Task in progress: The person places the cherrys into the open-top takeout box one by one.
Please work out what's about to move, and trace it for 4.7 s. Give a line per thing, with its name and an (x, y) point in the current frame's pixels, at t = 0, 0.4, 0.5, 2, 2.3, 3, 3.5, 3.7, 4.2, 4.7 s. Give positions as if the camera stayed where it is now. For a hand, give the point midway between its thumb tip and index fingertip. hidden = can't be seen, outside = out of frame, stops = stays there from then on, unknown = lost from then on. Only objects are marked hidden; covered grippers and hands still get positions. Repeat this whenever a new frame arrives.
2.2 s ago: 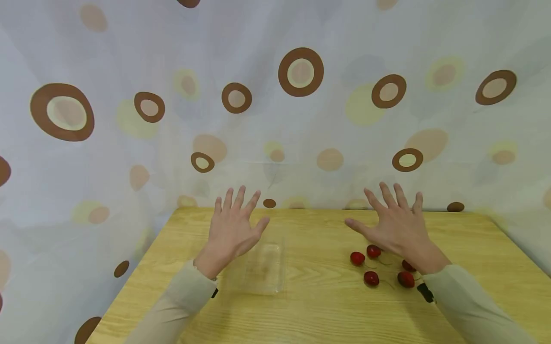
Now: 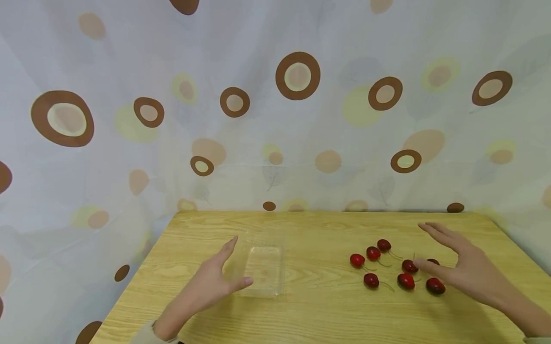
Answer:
red cherry with stem: (436, 286) (436, 286) (436, 286) (432, 283) (431, 281) (426, 266) (408, 253) (397, 248) (367, 239) (341, 234)
left hand: (253, 252) (252, 263) stops
right hand: (418, 237) (448, 265) (452, 271) (449, 281) (451, 280) (446, 267) (428, 254) (417, 249) (386, 238) (361, 232)

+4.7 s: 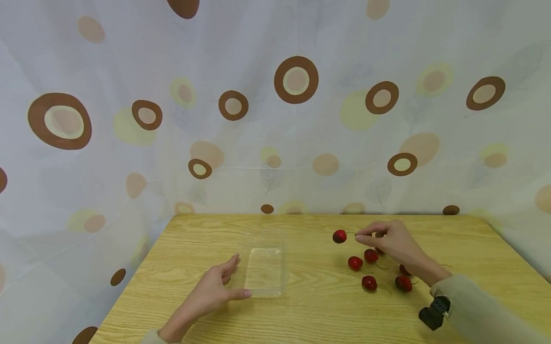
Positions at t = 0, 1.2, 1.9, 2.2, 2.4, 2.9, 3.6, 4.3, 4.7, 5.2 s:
red cherry with stem: (339, 236) (295, 234) (272, 236) (266, 237) (263, 238) (256, 240) (256, 242) (261, 251) stops
right hand: (359, 234) (316, 230) (293, 232) (286, 234) (283, 235) (276, 236) (274, 238) (273, 238) (295, 231) (357, 225)

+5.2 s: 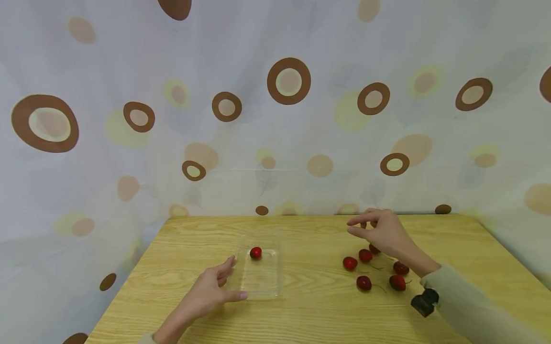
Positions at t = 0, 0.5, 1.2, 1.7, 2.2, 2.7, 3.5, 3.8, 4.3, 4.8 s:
red cherry with stem: (422, 267) (422, 267) (422, 267) (422, 267) (424, 269) (435, 273) (419, 262) (412, 255) (389, 245) (362, 240)
right hand: (351, 226) (413, 236) (443, 257) (441, 260) (440, 260) (441, 254) (432, 249) (425, 246) (402, 237) (377, 231)

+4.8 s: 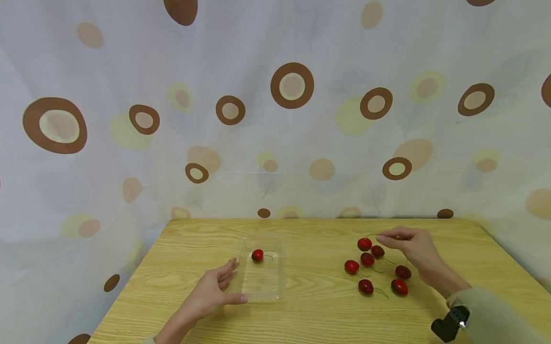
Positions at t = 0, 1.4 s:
red cherry with stem: (364, 244) (297, 241)
right hand: (379, 234) (313, 229)

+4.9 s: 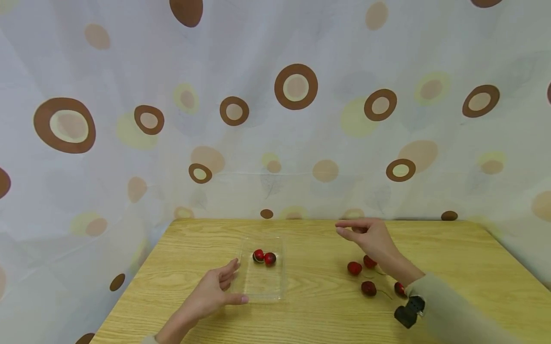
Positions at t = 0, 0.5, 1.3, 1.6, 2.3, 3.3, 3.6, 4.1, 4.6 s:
right hand: (340, 225) (391, 231) (414, 252) (411, 256) (410, 259) (417, 262) (418, 262) (420, 265) (425, 270)

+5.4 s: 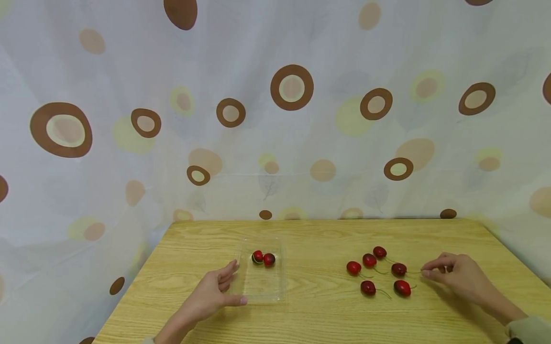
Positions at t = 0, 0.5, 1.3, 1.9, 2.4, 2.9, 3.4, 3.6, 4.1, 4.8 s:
dark red cherry with stem: (399, 269) (395, 264) (370, 248) (336, 242) (306, 242) (279, 245) (261, 251) (257, 254) (251, 258) (249, 261)
right hand: (422, 269) (419, 262) (395, 246) (361, 239) (331, 238) (305, 239) (287, 243) (282, 246) (275, 249) (271, 252)

